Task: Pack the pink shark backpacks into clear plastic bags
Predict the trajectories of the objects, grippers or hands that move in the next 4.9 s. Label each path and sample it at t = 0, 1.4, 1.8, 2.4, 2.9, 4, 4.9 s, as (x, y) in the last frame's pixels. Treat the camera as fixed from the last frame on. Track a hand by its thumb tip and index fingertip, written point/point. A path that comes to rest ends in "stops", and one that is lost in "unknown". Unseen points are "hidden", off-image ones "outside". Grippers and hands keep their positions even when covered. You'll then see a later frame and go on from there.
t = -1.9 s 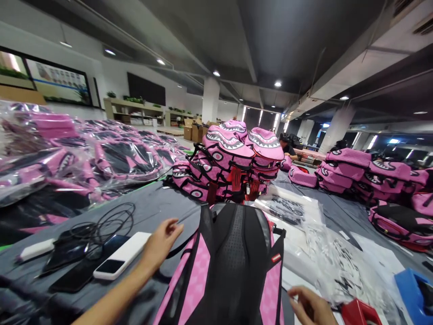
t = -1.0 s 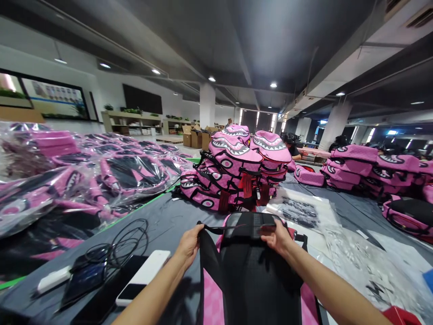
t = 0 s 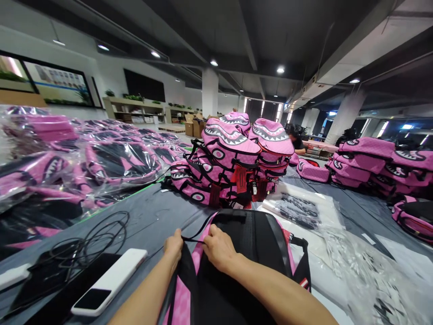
pink shark backpack: (240, 280) (246, 301) (244, 287) (246, 278) (236, 265) (241, 296) (234, 272)
left hand: (187, 219)/(189, 227) (242, 292)/(245, 269) (214, 274)/(220, 262) (233, 213)/(227, 218) (277, 236)/(280, 226) (285, 225)/(286, 224) unknown
right hand: (201, 246)/(202, 247) (269, 296)/(260, 287) (206, 250)/(205, 256) outside (290, 223)/(294, 230) (308, 222)/(308, 214) (245, 232)/(255, 216)

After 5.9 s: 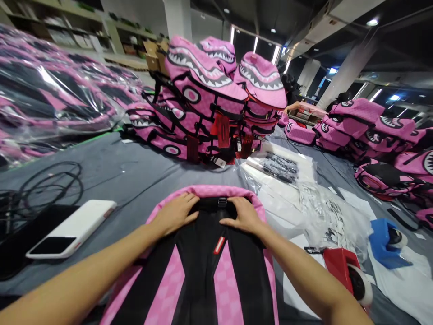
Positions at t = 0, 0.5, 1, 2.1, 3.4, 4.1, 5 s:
pink shark backpack: (200, 262) (202, 241) (207, 224) (199, 219) (215, 251) (216, 214) (215, 209)
left hand: (200, 211)/(200, 205) (216, 209)/(209, 191) (208, 204)/(203, 191) (217, 273)/(206, 278) (210, 265)/(211, 241) (215, 217)/(216, 200) (216, 217)/(219, 200)
right hand: (219, 221)/(226, 201) (210, 192)/(223, 182) (236, 182)/(233, 173) (198, 235)/(193, 221) (224, 215)/(224, 199) (258, 173)/(257, 172) (266, 174)/(267, 178)

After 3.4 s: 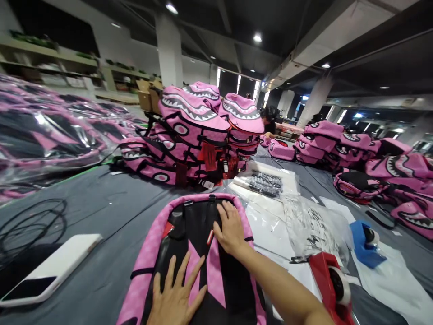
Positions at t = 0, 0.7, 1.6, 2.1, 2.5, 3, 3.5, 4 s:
pink shark backpack: (200, 266) (201, 234) (201, 228) (199, 230) stops
clear plastic bag: (264, 182) (263, 182) (261, 185) (261, 182) (261, 185) (257, 185) (249, 171) (247, 186)
left hand: (197, 290)/(198, 264) (202, 239)/(203, 221) (203, 239)/(205, 220) (205, 238)/(205, 221) (206, 236)/(206, 220) (205, 237)/(207, 219) (205, 235)/(205, 218) (231, 190)/(235, 184)
right hand: (210, 234)/(210, 218) (243, 190)/(242, 190) (251, 191)/(253, 195) (257, 178)/(258, 181) (251, 186)/(253, 189) (266, 158)/(266, 164) (268, 130)/(268, 138) (237, 207)/(249, 205)

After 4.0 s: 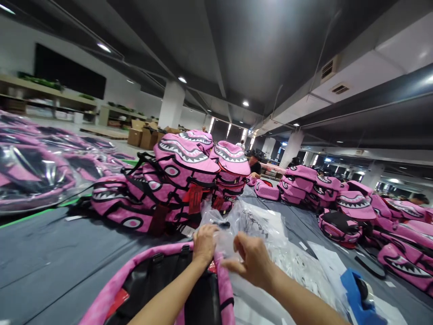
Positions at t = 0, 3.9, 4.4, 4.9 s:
clear plastic bag: (233, 230) outside outside outside
right hand: (223, 256)/(235, 253) outside outside unknown

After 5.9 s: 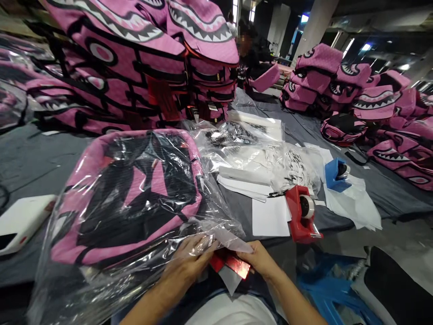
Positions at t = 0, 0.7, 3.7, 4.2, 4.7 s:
clear plastic bag: (129, 221) (133, 212) (168, 208) (162, 216) (181, 209)
left hand: (202, 256)/(218, 242) (213, 250)/(220, 254) (55, 308)/(46, 321) unknown
right hand: (236, 252)/(242, 261) (247, 246)/(240, 244) (255, 227)/(260, 228) (261, 236)/(266, 241) (257, 220)/(256, 227)

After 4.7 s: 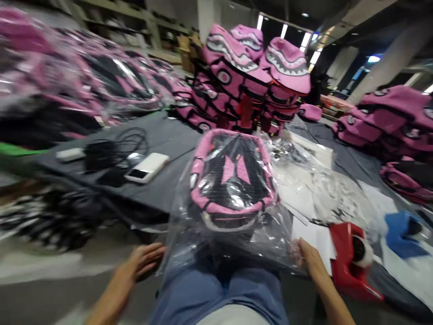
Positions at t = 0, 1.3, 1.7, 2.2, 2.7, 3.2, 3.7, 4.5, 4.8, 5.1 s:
clear plastic bag: (231, 200) (227, 203) (225, 199) (224, 193) (226, 194) (228, 190) (231, 184) (229, 182) stops
strip of clear tape: hidden hidden hidden hidden hidden hidden hidden (368, 289) (367, 278) (359, 305)
right hand: (298, 240)/(292, 247) (287, 236)/(294, 243) (296, 239)/(292, 232) (302, 232)/(297, 240) (301, 217)/(294, 218) (303, 218)/(294, 219) (294, 211)/(288, 216) (376, 282)/(367, 287) (376, 280)/(373, 289) (369, 303)/(370, 319)

